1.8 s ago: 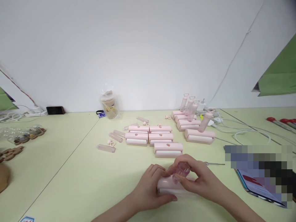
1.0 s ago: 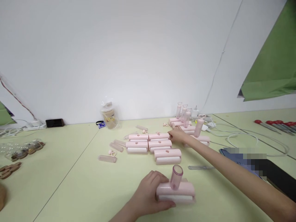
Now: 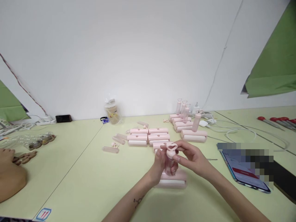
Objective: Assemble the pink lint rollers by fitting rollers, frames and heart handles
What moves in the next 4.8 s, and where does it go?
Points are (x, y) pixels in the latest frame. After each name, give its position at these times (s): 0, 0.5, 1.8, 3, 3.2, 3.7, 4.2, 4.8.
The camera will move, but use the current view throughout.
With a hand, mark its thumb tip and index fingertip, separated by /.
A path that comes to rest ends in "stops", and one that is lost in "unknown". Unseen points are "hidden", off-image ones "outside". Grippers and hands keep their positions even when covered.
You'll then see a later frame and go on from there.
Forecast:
left hand: (156, 148)/(178, 157) (157, 147)/(176, 163) (167, 151)/(176, 167) (166, 153)/(170, 172) (168, 151)/(170, 167) (167, 150)/(169, 169) (169, 154)/(173, 158) (163, 155)/(174, 167)
right hand: (173, 156)/(169, 151) (173, 157)/(169, 154) (167, 152)/(165, 162) (163, 154)/(153, 152) (163, 152)/(153, 158) (161, 154)/(157, 166) (165, 156)/(159, 159) (164, 159)/(160, 151)

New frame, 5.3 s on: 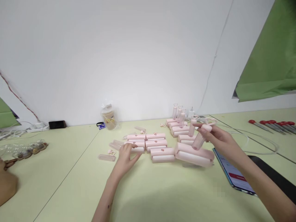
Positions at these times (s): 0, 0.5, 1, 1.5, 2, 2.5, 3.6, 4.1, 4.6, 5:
pink lint roller body: (194, 155) (196, 149) stops
pink heart handle cap: (208, 125) (201, 124) stops
pink lint roller body: (163, 155) (163, 155) (163, 157) (159, 178) (156, 178) (156, 184) (160, 182) (158, 176) (156, 172) (152, 171)
translucent pink handle tube: (107, 157) (111, 160) (131, 154) (156, 163) (161, 164) (160, 167) stops
pink heart handle cap: (163, 125) (163, 125) (163, 125) (163, 125) (163, 125) (163, 125) hidden (160, 127) (166, 154) (163, 157)
left hand: (139, 153)/(138, 149) (109, 162)/(113, 159) (131, 151)/(132, 148) (157, 162)/(156, 155) (157, 193)/(159, 173) (159, 193)/(159, 173) (157, 196)/(156, 174) (157, 178)/(156, 156) (150, 154)/(171, 160) (153, 154)/(167, 168)
right hand: (199, 130)/(195, 132) (198, 133)/(207, 119) (169, 163)/(166, 155) (161, 182)/(157, 163) (162, 173)/(160, 172) (162, 177)/(164, 176) (154, 123)/(154, 121) (157, 124)/(156, 122) (163, 158)/(161, 154) (163, 163)/(159, 162)

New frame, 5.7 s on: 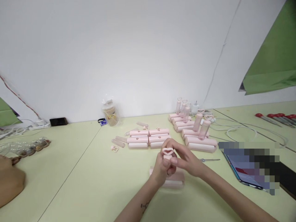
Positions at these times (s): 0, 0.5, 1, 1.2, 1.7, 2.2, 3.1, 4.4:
pink lint roller body: (171, 179) (172, 179) (171, 180) (171, 181) (172, 185) (172, 184) (171, 184) (163, 121)
translucent pink handle tube: hidden hidden hidden hidden hidden hidden (168, 167) (162, 111)
pink heart handle cap: (168, 153) (168, 149) (168, 153) (169, 153) (169, 151) (171, 153) (169, 156) (163, 103)
left hand: (167, 156)/(172, 163) (169, 149)/(171, 161) (173, 155)/(172, 157) (173, 154)/(172, 156) (158, 154)/(171, 172) (172, 153)/(170, 171) (160, 155)/(171, 171) (150, 145)/(151, 149)
right hand: (166, 157)/(169, 158) (162, 154)/(153, 163) (163, 155)/(156, 164) (162, 156)/(157, 165) (161, 155)/(152, 161) (162, 161)/(158, 166) (165, 164)/(160, 156) (159, 102)/(160, 100)

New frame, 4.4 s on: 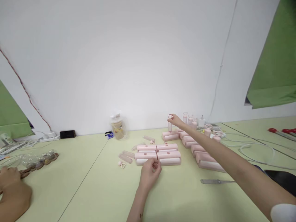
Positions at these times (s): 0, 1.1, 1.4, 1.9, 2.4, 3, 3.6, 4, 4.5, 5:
pink lint roller body: (169, 158) (176, 183) (180, 188) (178, 192) (176, 190) (180, 191) (180, 191) (182, 193) (181, 193) (183, 190)
translucent pink handle tube: (126, 158) (129, 157) (174, 173) (179, 172) (178, 178) stops
pink heart handle cap: (122, 164) (122, 164) (122, 164) (122, 164) (122, 164) (131, 160) (183, 156) (179, 162) stops
left hand: (159, 162)/(160, 166) (130, 157)/(133, 155) (170, 170)/(168, 162) (174, 199)/(171, 181) (178, 202)/(174, 183) (133, 161)/(131, 158) (171, 168)/(172, 158) (163, 160)/(181, 165) (162, 160)/(188, 167) (184, 160)/(185, 173)
right hand: (166, 116)/(166, 114) (182, 190)/(173, 179) (176, 189)/(168, 163) (177, 176)/(176, 169) (174, 183)/(174, 178) (189, 160)/(184, 156) (176, 162)/(174, 163) (175, 169)/(175, 173) (177, 168)/(183, 183) (177, 166)/(173, 173)

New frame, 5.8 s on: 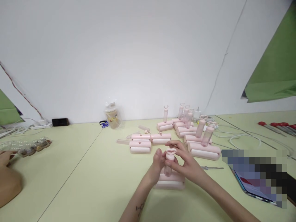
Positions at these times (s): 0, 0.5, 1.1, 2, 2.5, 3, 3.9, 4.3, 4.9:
pink lint roller body: (169, 180) (164, 130) (167, 129) stops
translucent pink handle tube: (169, 166) (167, 117) stops
pink heart handle cap: (171, 153) (170, 105) (170, 111) stops
pink lint roller body: (161, 139) (161, 139) (161, 139) (166, 162) (165, 174) (160, 175) (166, 174) stops
translucent pink handle tube: (123, 142) (123, 142) (123, 142) (123, 142) (121, 142) (134, 146) (171, 159) stops
left hand: (159, 147)/(174, 164) (155, 146)/(158, 152) (159, 153)/(159, 155) (161, 174)/(152, 154) (165, 182)/(160, 164) (165, 181)/(160, 159) (166, 182)/(161, 165) stops
right hand: (166, 161)/(165, 158) (168, 105)/(167, 106) (166, 112)/(166, 110) (177, 166)/(167, 157) (123, 141)/(123, 138) unknown

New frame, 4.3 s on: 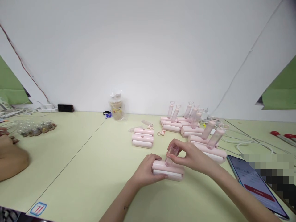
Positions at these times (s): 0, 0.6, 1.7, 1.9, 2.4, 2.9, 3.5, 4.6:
pink lint roller body: (168, 170) (168, 169) (168, 169) (168, 169) (167, 169) (170, 177) (181, 182) (175, 175)
translucent pink handle tube: (172, 155) (172, 157) (173, 157) (172, 158) (168, 160) (168, 161) (177, 161) (172, 161)
pink heart handle cap: (163, 132) (163, 132) (163, 132) (163, 132) (163, 132) (163, 132) (173, 132) (174, 148)
left hand: (165, 177)/(162, 161) (164, 177)/(162, 162) (165, 178)/(162, 162) (165, 178)/(162, 162) (165, 178)/(161, 161) (166, 187)/(162, 164) (188, 156)/(179, 154) (168, 145)/(176, 158)
right hand: (169, 155)/(172, 154) (172, 153)/(180, 152) (173, 162)/(177, 159) (175, 161)/(176, 162) (175, 164)/(168, 163) (159, 134)/(159, 130) (175, 129)/(169, 137) (172, 150)/(169, 149)

